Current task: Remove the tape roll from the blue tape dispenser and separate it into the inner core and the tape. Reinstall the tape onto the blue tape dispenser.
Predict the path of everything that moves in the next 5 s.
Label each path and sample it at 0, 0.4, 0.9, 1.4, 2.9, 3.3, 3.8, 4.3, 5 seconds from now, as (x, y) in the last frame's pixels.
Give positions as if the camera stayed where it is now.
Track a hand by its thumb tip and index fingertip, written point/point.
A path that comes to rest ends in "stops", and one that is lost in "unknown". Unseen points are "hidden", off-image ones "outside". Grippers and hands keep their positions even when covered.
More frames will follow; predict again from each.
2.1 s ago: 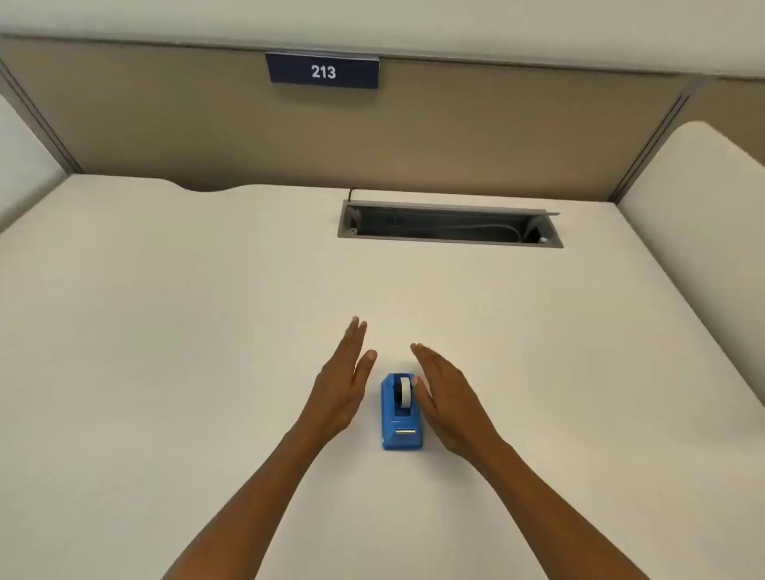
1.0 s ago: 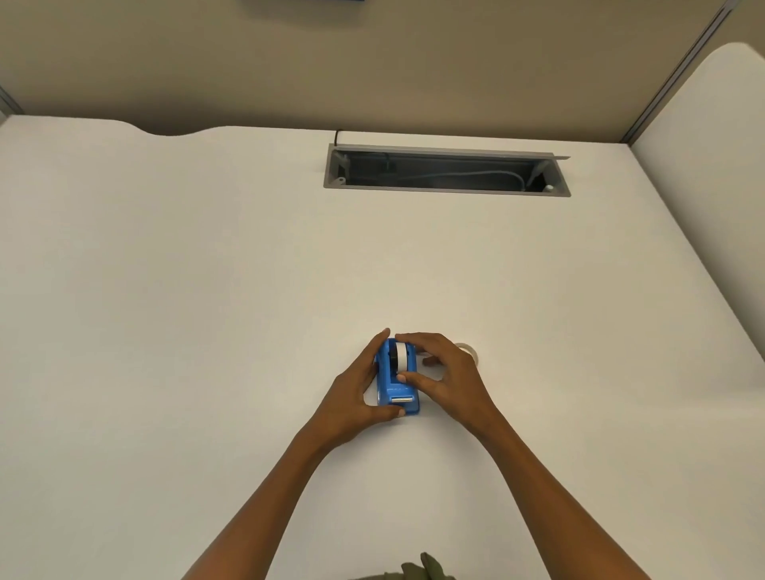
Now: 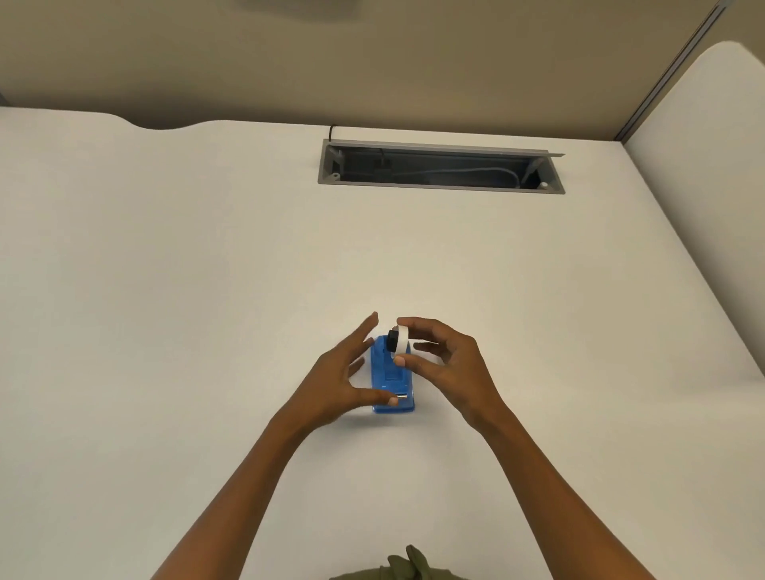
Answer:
small white tape roll: (402, 340) (409, 336) (402, 345) (404, 341) (391, 292) (383, 297) stops
black inner core: (393, 340) (399, 337) (393, 341) (394, 341) (375, 325) (375, 325) (378, 333) (384, 338) (407, 346)
larger clear tape roll: (459, 353) (459, 353) (459, 353) (459, 353) (459, 353) (459, 353) (459, 353) (457, 359) (421, 345)
left hand: (398, 398)/(380, 315) (398, 356)/(396, 324) (394, 344)/(396, 330) (391, 342)/(396, 330) (368, 323)/(372, 318) (368, 322)/(370, 317) (372, 331)/(374, 326) (380, 340)/(382, 332) (408, 353)/(404, 338)
right hand: (396, 356)/(400, 321) (409, 341)/(406, 322) (405, 339)/(394, 330) (403, 348)/(397, 328) (383, 307)/(394, 280) (375, 310)/(388, 285) (421, 309)/(428, 287) (446, 383)/(432, 351) (417, 355)/(413, 324)

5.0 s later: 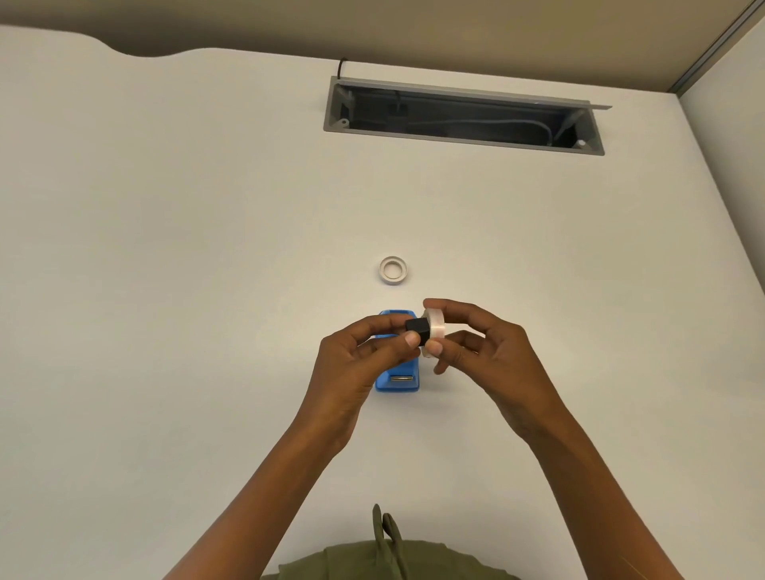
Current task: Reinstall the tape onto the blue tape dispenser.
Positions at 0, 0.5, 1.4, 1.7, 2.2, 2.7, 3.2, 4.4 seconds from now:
black inner core: (417, 330) (417, 335) (402, 364) (397, 336) stops
larger clear tape roll: (434, 331) (426, 338) (407, 368) (403, 337) (402, 326) stops
left hand: (418, 339)/(414, 321) (415, 347)/(415, 321) (395, 374)/(400, 353) (385, 345)/(393, 320) (386, 343)/(391, 306) (380, 343)/(380, 306) (385, 337)/(396, 306) (398, 335)/(398, 304)
right hand: (428, 343)/(426, 305) (429, 331)/(412, 319) (395, 398)/(401, 340) (391, 359)/(402, 311) (392, 345)/(400, 301) (390, 346)/(397, 303) (391, 346)/(400, 294) (416, 340)/(401, 313)

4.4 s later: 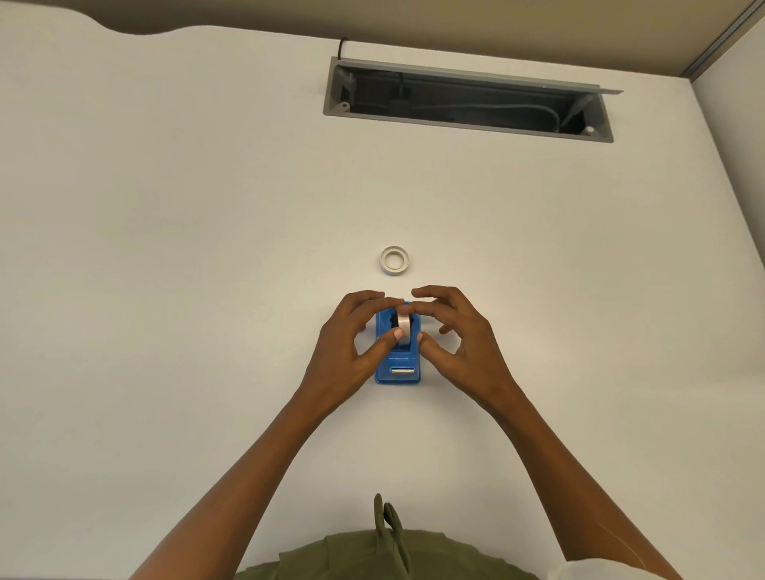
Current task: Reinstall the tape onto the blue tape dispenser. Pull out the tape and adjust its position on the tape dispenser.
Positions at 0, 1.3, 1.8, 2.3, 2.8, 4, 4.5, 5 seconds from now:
right hand: (418, 333)/(402, 304) (404, 301)/(401, 300) (426, 324)/(406, 312) (422, 321)/(407, 300) (418, 335)/(403, 310) (412, 300)/(402, 300) (404, 323)/(402, 304) (403, 304)/(401, 302)

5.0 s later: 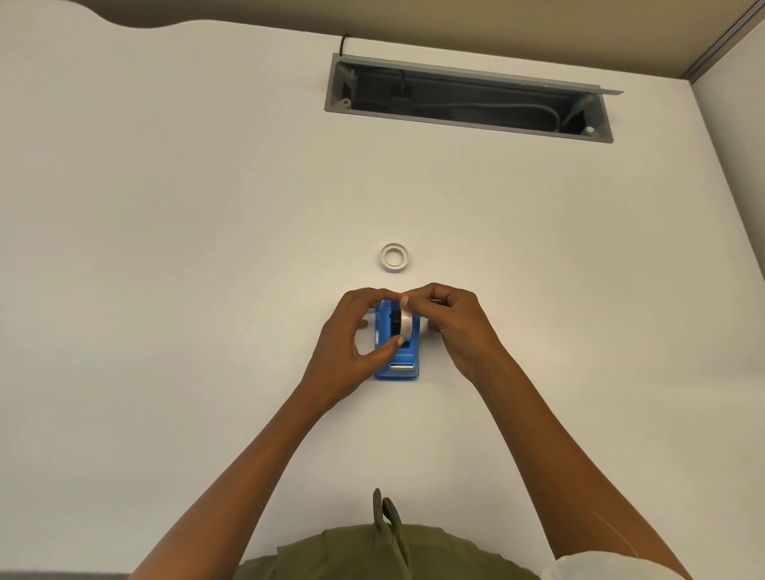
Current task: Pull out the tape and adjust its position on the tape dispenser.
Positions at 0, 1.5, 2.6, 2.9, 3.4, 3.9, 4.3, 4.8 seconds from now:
right hand: (402, 300)/(401, 299) (408, 313)/(404, 298) (406, 308)/(401, 297) (401, 302)/(401, 297) (408, 319)/(404, 299) (404, 315)/(406, 305) (410, 306)/(408, 303) (406, 327)/(407, 306)

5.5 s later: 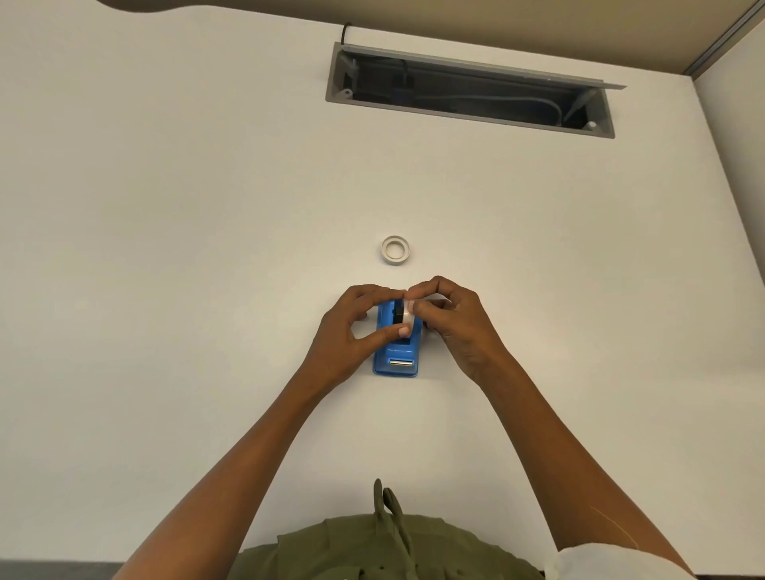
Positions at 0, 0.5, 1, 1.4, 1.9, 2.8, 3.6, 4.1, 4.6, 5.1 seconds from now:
right hand: (409, 305)/(409, 300) (405, 323)/(410, 301) (409, 314)/(409, 302) (417, 296)/(410, 292) (413, 308)/(410, 304) (408, 317)/(410, 309) (413, 314)/(410, 310) (409, 310)/(408, 308) (410, 307)/(406, 307) (401, 338)/(408, 309)

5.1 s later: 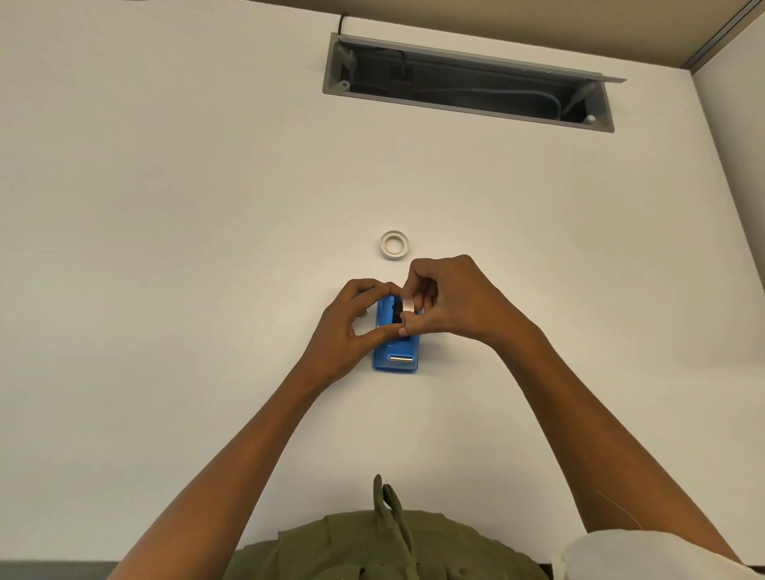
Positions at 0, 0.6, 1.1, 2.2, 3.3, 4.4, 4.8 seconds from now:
right hand: (402, 334)/(409, 305) (414, 319)/(410, 309) (409, 330)/(410, 308) (406, 315)/(412, 305) stops

